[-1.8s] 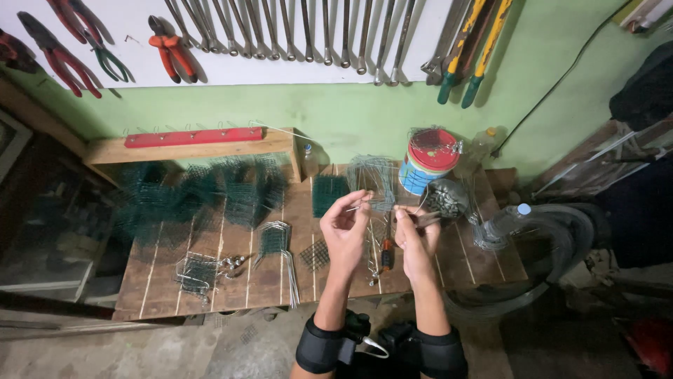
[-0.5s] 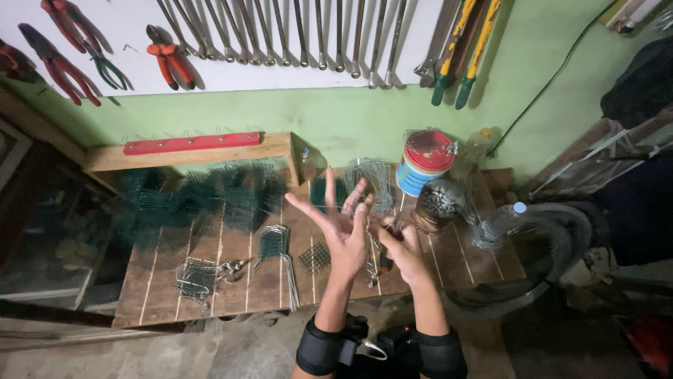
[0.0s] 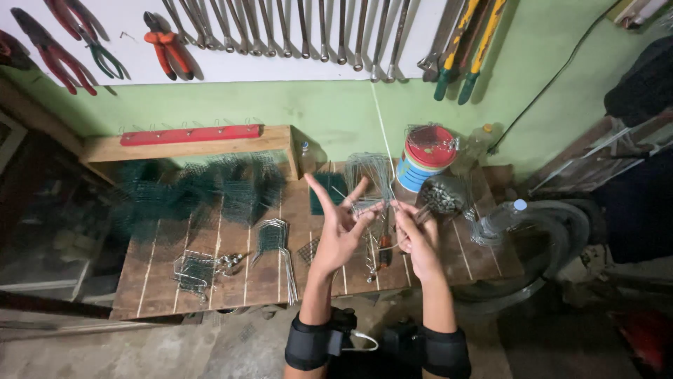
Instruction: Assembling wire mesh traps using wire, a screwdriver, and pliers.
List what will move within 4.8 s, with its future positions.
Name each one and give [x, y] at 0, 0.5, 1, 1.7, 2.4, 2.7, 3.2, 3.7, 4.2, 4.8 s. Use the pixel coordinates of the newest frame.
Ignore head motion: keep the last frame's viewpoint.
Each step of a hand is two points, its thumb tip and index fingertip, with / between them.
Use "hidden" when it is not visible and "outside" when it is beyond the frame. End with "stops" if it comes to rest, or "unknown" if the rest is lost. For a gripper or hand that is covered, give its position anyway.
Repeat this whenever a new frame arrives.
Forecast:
red-handled needle-nose pliers: [417, 216] [419, 222] [416, 217] [413, 224] [410, 239] [412, 260] [406, 247] [408, 253] stops
orange and black screwdriver: [385, 245] [385, 245] [385, 245] [385, 245] [385, 245] [385, 245] [385, 245] [373, 240] [436, 203] [461, 206]
small mesh panel with long wire: [371, 211] [375, 219] [376, 211] [372, 209] [327, 209] [321, 224] [329, 235] [335, 234] [358, 209] [380, 214]
left hand: [367, 212]/[306, 175] [362, 204]/[378, 198] [362, 203]/[371, 187] [353, 202]/[361, 186] [328, 207]/[332, 205] [328, 219]/[332, 218] [330, 229]/[334, 226] [333, 228]/[337, 227] [357, 213]/[361, 201] [381, 210]/[382, 197]
right hand: [400, 215]/[393, 205] [402, 221]/[392, 212] [400, 214]/[393, 201] [396, 220]/[392, 210] [401, 248]/[409, 230] [407, 267]/[411, 261] [400, 254]/[406, 252] [364, 260]/[364, 246] [445, 202]/[435, 198] [498, 213]/[491, 206]

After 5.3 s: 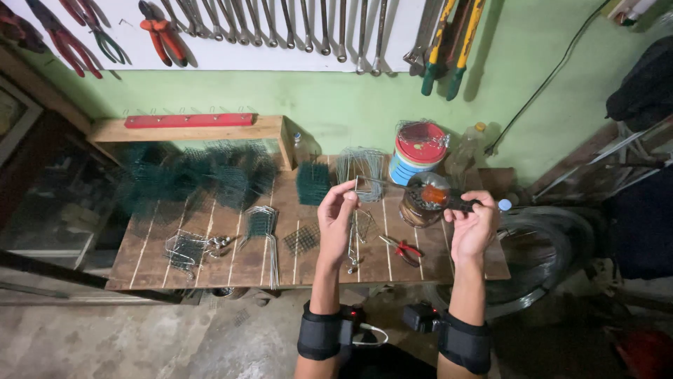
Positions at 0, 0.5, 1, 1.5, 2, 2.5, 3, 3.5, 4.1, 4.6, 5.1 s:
orange and black screwdriver: [435, 196] [433, 197] [434, 199] [433, 198] [428, 199] [428, 201] [430, 200] [433, 209] [427, 221] [428, 224] [422, 217]
small mesh panel with long wire: [353, 197] [354, 198] [354, 198] [356, 198] [354, 200] [354, 201] [358, 198] [362, 200] [365, 208] stops
left hand: [353, 195]/[357, 184] [353, 196]/[357, 183] [354, 196]/[358, 185] [357, 196]/[361, 185] [355, 199]/[358, 190] [354, 198]/[358, 191] [358, 196]/[361, 188] [362, 196]/[365, 191] [366, 205]/[371, 200] stops
right hand: [478, 206]/[471, 198] [476, 207]/[467, 200] [477, 212]/[465, 206] [478, 215]/[466, 210] [447, 213]/[456, 210] [441, 211]/[455, 199] [442, 211]/[455, 199] [443, 217]/[452, 201] [431, 225]/[410, 206] [426, 229]/[411, 203] [430, 228]/[409, 210]

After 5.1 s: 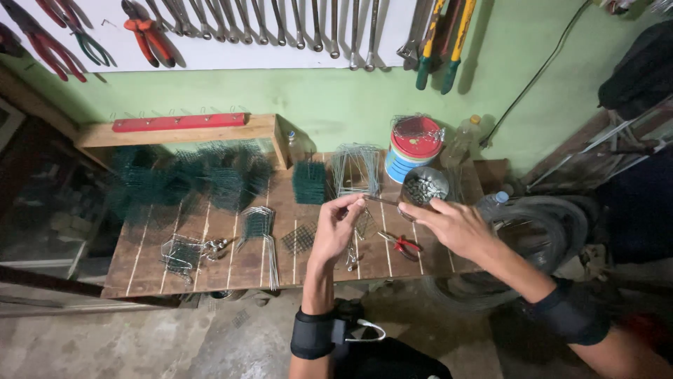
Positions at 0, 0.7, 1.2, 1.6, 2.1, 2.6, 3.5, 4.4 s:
orange and black screwdriver: [415, 214] [415, 216] [418, 210] [419, 210] [423, 225] [434, 219] [436, 218] [429, 216]

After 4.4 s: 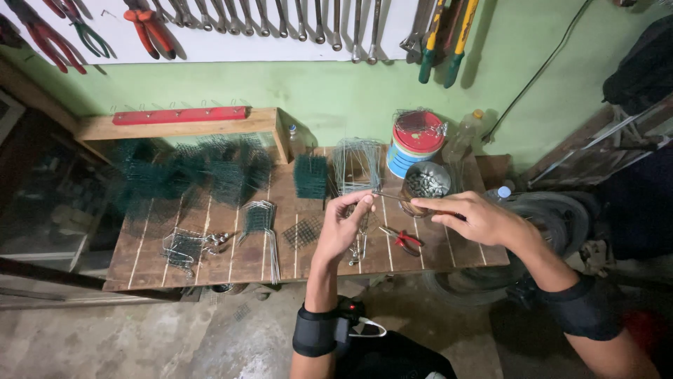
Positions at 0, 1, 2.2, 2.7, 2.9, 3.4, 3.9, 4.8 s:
orange and black screwdriver: [430, 210] [425, 205] [432, 210] [430, 207] [434, 217] [430, 211] [414, 196] [405, 218]
small mesh panel with long wire: [361, 207] [358, 205] [361, 212] [358, 212] [359, 215] [357, 216] [348, 208] [348, 201]
left hand: [371, 200]/[376, 194] [365, 197]/[372, 196] [372, 209]/[379, 203] [370, 206]/[377, 205] [373, 209]/[379, 209] [373, 212]/[379, 211] [363, 199]/[368, 195] [359, 190]/[361, 183]
right hand: [433, 222]/[413, 201] [428, 217]/[406, 199] [434, 224]/[412, 201] [437, 212]/[411, 195] [435, 229]/[412, 207] [429, 224]/[409, 202] [403, 205]/[397, 189] [384, 226]/[384, 217]

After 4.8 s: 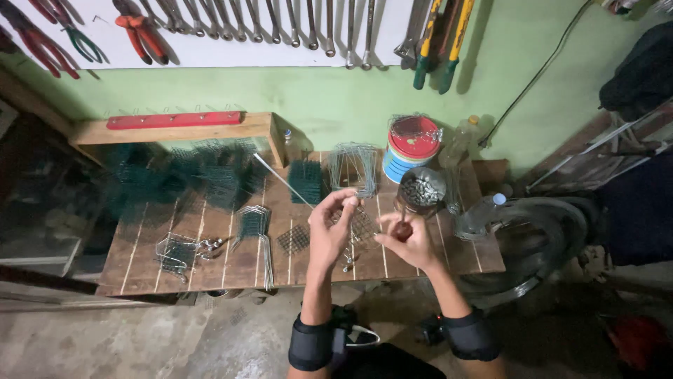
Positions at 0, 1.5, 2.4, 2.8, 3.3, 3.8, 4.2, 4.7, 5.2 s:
orange and black screwdriver: [403, 227] [396, 211] [400, 188] [400, 180] [404, 174] [385, 174] [385, 179] [391, 181] [388, 184]
small mesh panel with long wire: [343, 212] [330, 191] [306, 186] [290, 187] [309, 190] [319, 187] stops
left hand: [354, 200]/[357, 193] [338, 188]/[321, 178] [313, 181]/[307, 163] [297, 184]/[285, 161] [310, 186]/[299, 157] [314, 188]/[305, 158] [317, 190]/[308, 160] stops
right hand: [381, 236]/[381, 226] [380, 205]/[388, 211] [389, 205]/[401, 169] [411, 185]/[426, 174] [429, 173]/[454, 160] [407, 174]/[427, 160] [408, 177]/[426, 164] [414, 179]/[430, 174] [413, 180]/[425, 178]

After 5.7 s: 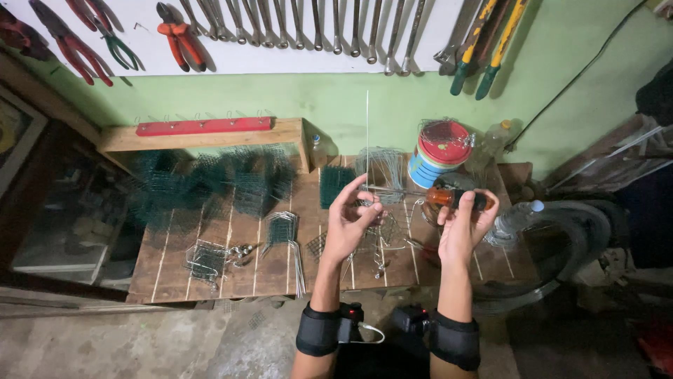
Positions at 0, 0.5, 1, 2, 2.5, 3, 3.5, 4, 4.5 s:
orange and black screwdriver: [441, 197] [441, 199] [430, 197] [424, 196] [418, 200] [407, 219] [401, 223] [400, 238] [401, 228]
small mesh panel with long wire: [379, 203] [377, 202] [370, 202] [364, 204] [353, 206] [349, 209] [345, 209] stops
left hand: [378, 207]/[367, 176] [377, 207]/[367, 176] [363, 196]/[352, 174] [355, 195]/[356, 189] [349, 194]/[354, 192] [346, 193]/[352, 195] [339, 192]/[344, 198] [345, 203]/[345, 203] [340, 199]/[344, 198]
right hand: [471, 193]/[481, 192] [474, 195]/[481, 196] [455, 195]/[465, 191] [449, 194]/[457, 191] [436, 201]/[443, 197] [403, 231]/[405, 206] [405, 230]/[398, 216] [409, 233]/[387, 241] [408, 233]/[395, 229]

